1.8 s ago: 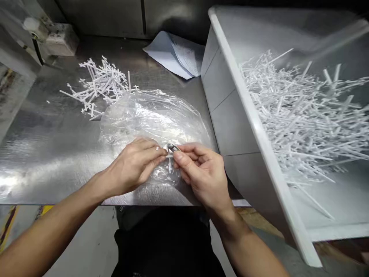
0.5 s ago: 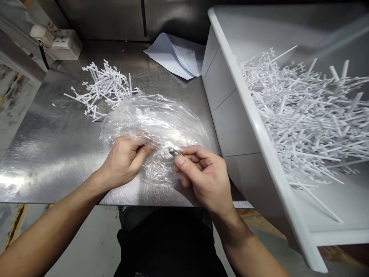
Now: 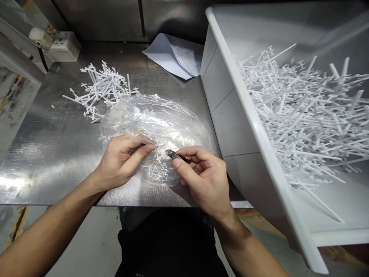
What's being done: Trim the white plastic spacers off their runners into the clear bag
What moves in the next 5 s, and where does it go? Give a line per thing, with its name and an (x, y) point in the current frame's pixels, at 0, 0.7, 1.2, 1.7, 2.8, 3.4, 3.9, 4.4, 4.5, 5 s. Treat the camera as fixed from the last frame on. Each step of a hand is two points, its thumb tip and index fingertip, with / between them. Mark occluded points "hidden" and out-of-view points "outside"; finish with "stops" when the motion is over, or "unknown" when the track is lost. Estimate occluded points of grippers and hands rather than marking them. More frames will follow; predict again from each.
metal nail clippers: (176, 155) (179, 152) (168, 158) (183, 148) (188, 147) (173, 157) (183, 163) (155, 179) (156, 196) (152, 152)
clear plastic bag: (157, 134) (157, 134) (157, 134) (157, 134) (159, 139) (166, 116) (174, 121) (175, 119) (166, 118) (167, 116)
white plastic spacer runner: (160, 152) (162, 150) (147, 158) (126, 170) hidden hidden hidden hidden hidden hidden
left hand: (153, 146)/(157, 151) (157, 147)/(157, 156) (163, 159)/(161, 167) (140, 173)/(142, 172) (115, 119)/(113, 130) (218, 16)/(206, 15) (138, 126)/(131, 128) (124, 100)/(130, 91) (117, 99)/(120, 90) (121, 102)/(96, 36)
right hand: (172, 158)/(175, 155) (173, 153)/(179, 152) (164, 159)/(165, 152) (178, 150)/(180, 147) (182, 146)/(184, 140) (175, 163)/(174, 154) (185, 172)/(185, 159) (152, 185)/(152, 179) (154, 192)/(151, 186) (152, 157)/(152, 152)

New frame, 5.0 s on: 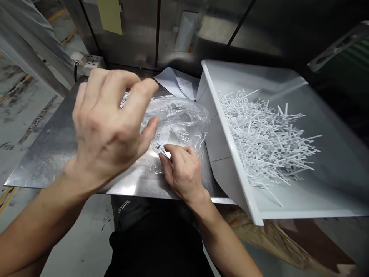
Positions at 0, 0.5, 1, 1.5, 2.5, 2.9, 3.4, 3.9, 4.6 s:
metal nail clippers: (162, 151) (169, 70) (175, 162) (184, 157) (180, 150) (196, 184) (198, 189) (209, 187) (192, 135)
clear plastic bag: (176, 127) (155, 107) (157, 124) (163, 132) (166, 123) stops
white plastic spacer runner: hidden hidden hidden hidden hidden outside outside (320, 123) (175, 147)
left hand: (152, 115)/(149, 81) (146, 84)/(146, 83) (151, 145)/(163, 135) (164, 160)/(167, 153) (161, 153)/(165, 145) (199, 156)/(198, 144) outside unknown
right hand: (163, 154)/(162, 151) (157, 81)/(162, 73) (174, 164)/(175, 158) (181, 156)/(182, 150) (178, 151)/(177, 144) (191, 188)/(195, 178) (187, 194)/(198, 183) (206, 191)/(205, 183) (192, 138)/(191, 134)

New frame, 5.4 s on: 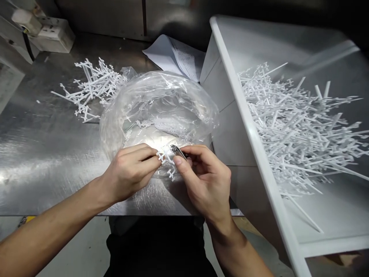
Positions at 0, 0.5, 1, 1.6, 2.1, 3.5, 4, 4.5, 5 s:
metal nail clippers: (179, 152) (180, 152) (180, 153) (178, 155) (175, 154) (187, 158) (183, 156) (179, 161) (185, 154)
white plastic spacer runner: (167, 162) (169, 160) (170, 162) (172, 160) (170, 159) (170, 151) (168, 150) (168, 148) (167, 146)
left hand: (159, 159)/(159, 167) (158, 158)/(158, 168) (155, 157)/(156, 167) (156, 157)/(161, 165) (155, 157)/(161, 164) (159, 154)/(162, 153) (158, 152)/(160, 153) (158, 150)/(158, 153) (157, 148)/(157, 152)
right hand: (176, 157)/(179, 152) (177, 157)/(179, 152) (175, 155)/(177, 153) (174, 157)/(177, 153) (172, 157)/(174, 154) (181, 160)/(184, 158) (178, 158)/(181, 158) (174, 164)/(176, 161) (181, 158)/(184, 153)

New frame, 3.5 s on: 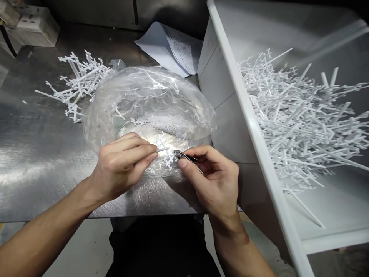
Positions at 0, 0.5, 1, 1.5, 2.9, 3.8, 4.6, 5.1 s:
metal nail clippers: (184, 156) (180, 155) (176, 160) (182, 153) (182, 149) (176, 152) (183, 157) (182, 155)
white plastic spacer runner: (167, 149) (165, 149) (165, 147) (164, 144) (170, 158) (170, 158) (166, 146) (166, 147)
left hand: (155, 153)/(158, 152) (154, 151)/(157, 152) (154, 149)/(155, 152) (153, 147)/(154, 151) (151, 155)/(162, 162) (149, 155)/(160, 162) (154, 149)/(160, 147) (155, 150)/(160, 149)
right hand: (178, 159)/(182, 157) (176, 157)/(178, 157) (171, 164)/(173, 160) (178, 157)/(181, 152) (176, 149)/(179, 146) (172, 156)/(175, 151) (178, 160)/(181, 156) (177, 157)/(179, 154)

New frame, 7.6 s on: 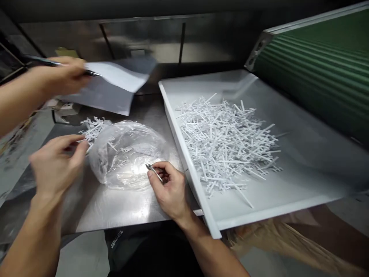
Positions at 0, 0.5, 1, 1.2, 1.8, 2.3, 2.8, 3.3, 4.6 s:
metal nail clippers: (153, 171) (144, 174) (147, 175) (153, 172) (146, 162) (145, 170) (152, 165) (149, 167) (149, 168)
white plastic spacer runner: hidden outside outside (150, 128) (138, 173) (129, 171) (129, 166) (142, 174) (145, 174)
left hand: (89, 145)/(91, 135) (285, 125)/(281, 108) outside (150, 138)/(140, 142) (137, 175)/(140, 171) (137, 172)/(138, 168) (135, 169)/(135, 164) (142, 176)/(144, 176) (141, 175)/(146, 176)
right hand: (149, 171)/(150, 168) (138, 181)/(141, 170) (140, 180)/(141, 172) (149, 174)/(149, 171) (142, 167)/(147, 162) (143, 171)/(142, 166) (150, 168)/(152, 166) (149, 171)/(150, 167) (147, 171)/(149, 168)

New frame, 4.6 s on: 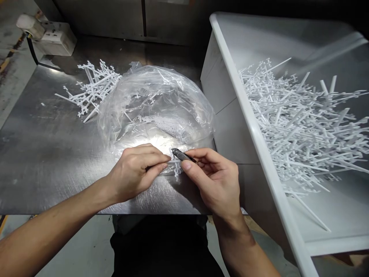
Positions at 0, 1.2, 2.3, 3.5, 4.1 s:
metal nail clippers: (182, 155) (187, 154) (184, 156) (190, 156) (186, 150)
white plastic spacer runner: (175, 162) (171, 154) (169, 149) (169, 147) (173, 157)
left hand: (167, 162)/(172, 164) (164, 156)/(166, 156) (161, 151)/(167, 149) (160, 149)/(166, 149) (164, 156)/(171, 163)
right hand: (180, 160)/(182, 155) (185, 159)/(188, 155) (184, 159)/(187, 159) (190, 159)/(192, 157) (184, 156)/(188, 150)

